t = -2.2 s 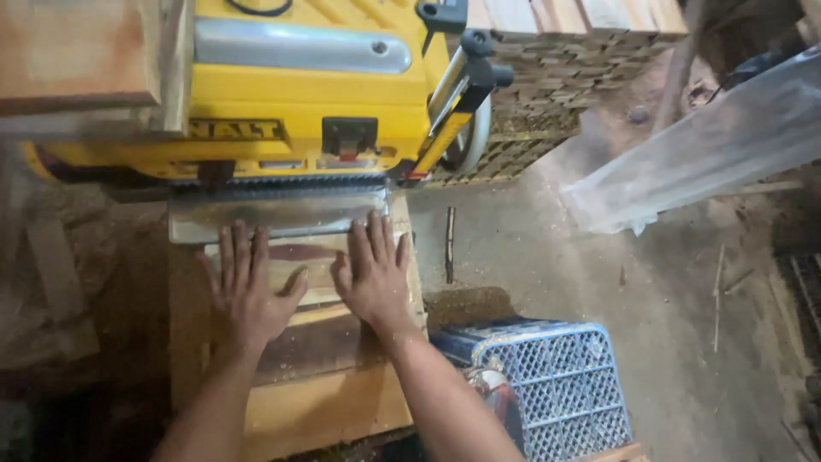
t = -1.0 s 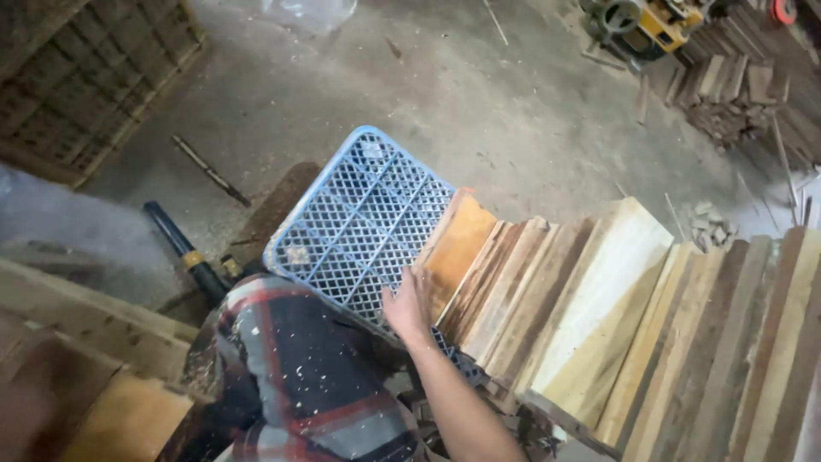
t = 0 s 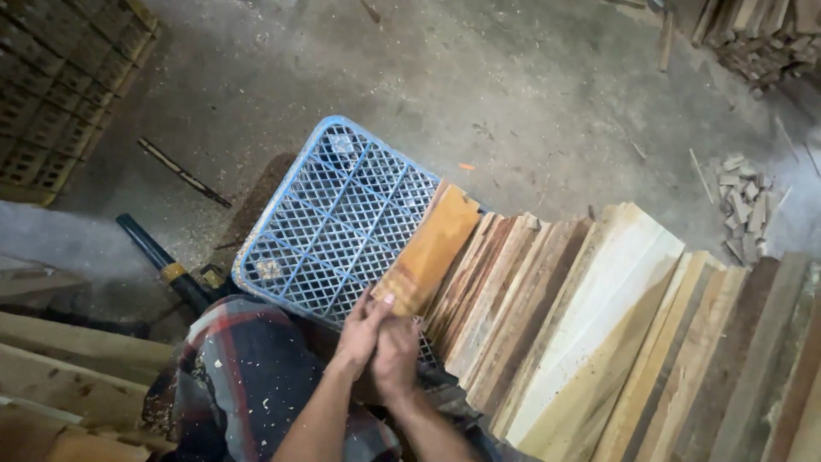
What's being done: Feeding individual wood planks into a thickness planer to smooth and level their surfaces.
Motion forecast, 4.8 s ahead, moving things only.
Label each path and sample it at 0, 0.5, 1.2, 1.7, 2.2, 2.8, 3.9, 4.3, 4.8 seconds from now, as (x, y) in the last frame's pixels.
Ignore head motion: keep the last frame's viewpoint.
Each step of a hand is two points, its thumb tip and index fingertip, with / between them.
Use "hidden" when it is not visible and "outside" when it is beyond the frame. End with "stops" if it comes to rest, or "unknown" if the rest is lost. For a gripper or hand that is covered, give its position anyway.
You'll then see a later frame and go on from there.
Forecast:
orange wood plank with a dark stain: (428, 250) (423, 258) (387, 258) (311, 277) outside outside outside outside outside
left hand: (392, 298)/(370, 282) (386, 304)/(385, 294) (353, 284)/(354, 267) (305, 327)/(296, 309) outside outside outside outside outside
right hand: (383, 320)/(365, 308) (418, 314)/(413, 304) (429, 289)/(417, 278) (355, 344)/(350, 308) outside/(113, 404) outside outside outside outside

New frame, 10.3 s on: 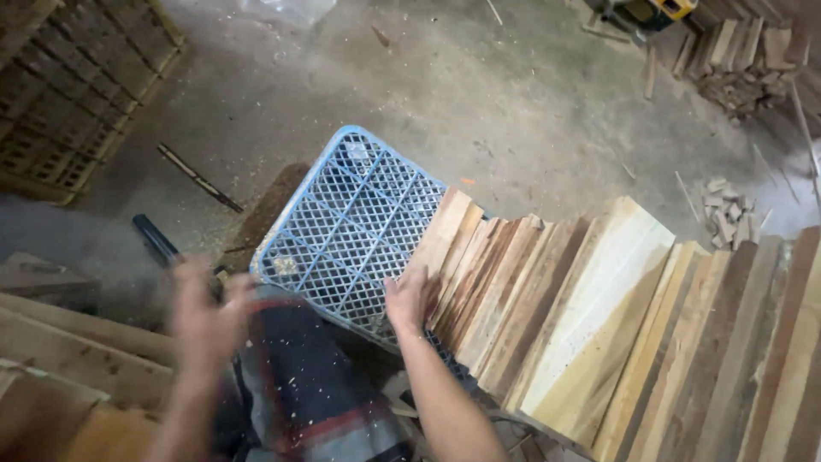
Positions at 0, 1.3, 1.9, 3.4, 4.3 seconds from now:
narrow two-tone cream and brown plank: (435, 240) (410, 257) (84, 319) outside outside
left hand: (242, 281)/(201, 263) (369, 297)/(367, 287) (142, 423)/(116, 401) outside outside
right hand: (385, 279)/(422, 265) (394, 301)/(401, 274) (161, 382)/(157, 324) outside outside

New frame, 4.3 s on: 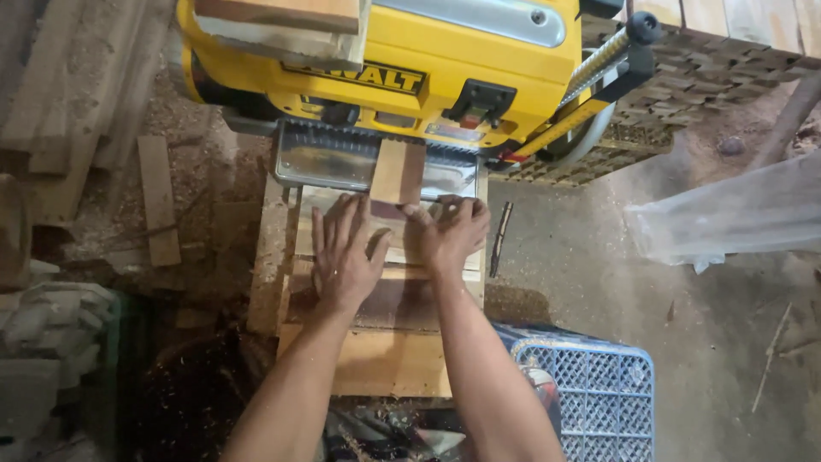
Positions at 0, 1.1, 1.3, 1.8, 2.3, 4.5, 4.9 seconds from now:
narrow two-tone cream and brown plank: (398, 172) (404, 156) (403, 149) hidden hidden hidden hidden
left hand: (392, 233)/(367, 198) (397, 222)/(390, 166) (394, 216)/(390, 150) (398, 241)/(372, 191) (391, 238)/(365, 193) (440, 291)/(432, 254) outside
right hand: (416, 215)/(445, 208) (420, 210)/(418, 177) (417, 197)/(417, 163) (418, 229)/(434, 194) (418, 236)/(439, 198) (590, 401)/(605, 390) outside

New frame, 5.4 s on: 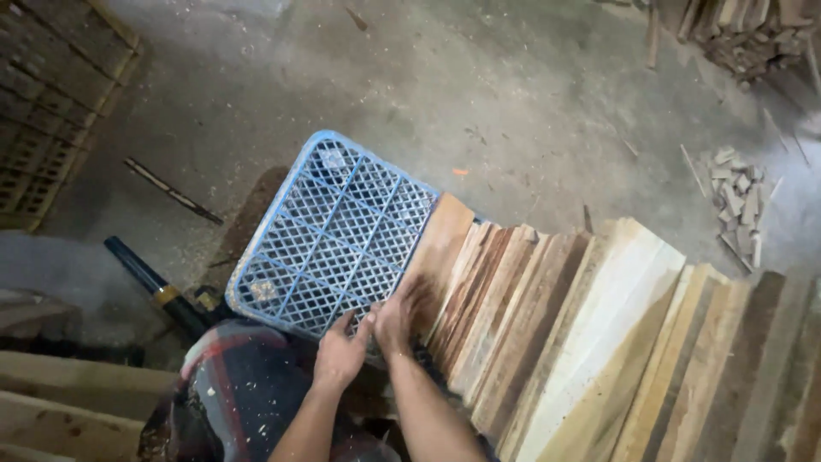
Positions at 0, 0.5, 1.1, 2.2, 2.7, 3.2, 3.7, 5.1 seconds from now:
wide pale peach wood plank: (435, 254) (388, 280) (380, 294) outside outside outside outside outside
left hand: (371, 315)/(356, 312) (367, 313)/(358, 299) (360, 340)/(349, 299) outside outside outside outside outside
right hand: (379, 307)/(420, 277) (385, 326)/(389, 304) (398, 342)/(400, 308) outside outside outside outside outside

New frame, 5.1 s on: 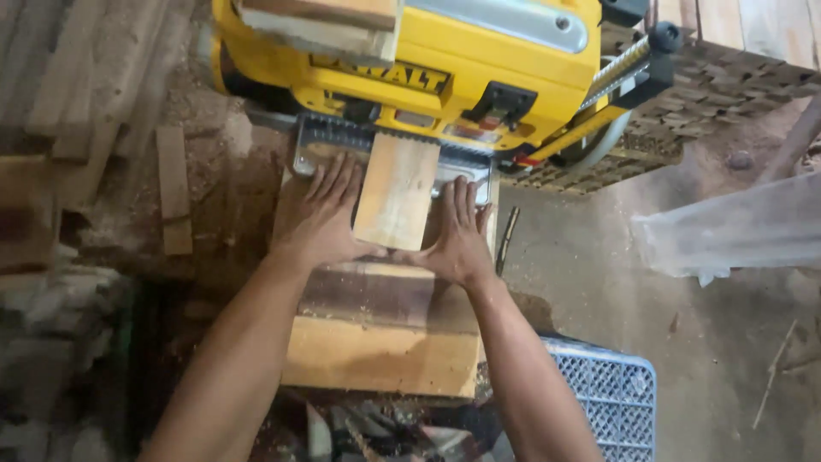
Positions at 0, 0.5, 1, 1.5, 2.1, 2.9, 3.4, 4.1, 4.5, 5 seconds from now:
wide pale peach wood plank: (396, 190) (406, 176) (406, 163) (403, 150) (402, 144) hidden hidden hidden hidden hidden
left hand: (381, 258)/(358, 168) (395, 229)/(359, 167) (399, 204)/(371, 192) (389, 186)/(366, 168) (395, 221)/(356, 167) (400, 213)/(361, 165) (397, 212)/(363, 175) (396, 210)/(365, 172) (393, 209)/(365, 165) (394, 213)/(357, 159)
right hand: (386, 261)/(449, 181) (402, 233)/(447, 185) (407, 203)/(440, 187) (422, 177)/(458, 169) (473, 177)/(472, 179) (428, 222)/(470, 185) (429, 221)/(461, 193) (426, 219)/(459, 188) (428, 219)/(467, 182) (428, 218)/(474, 182)

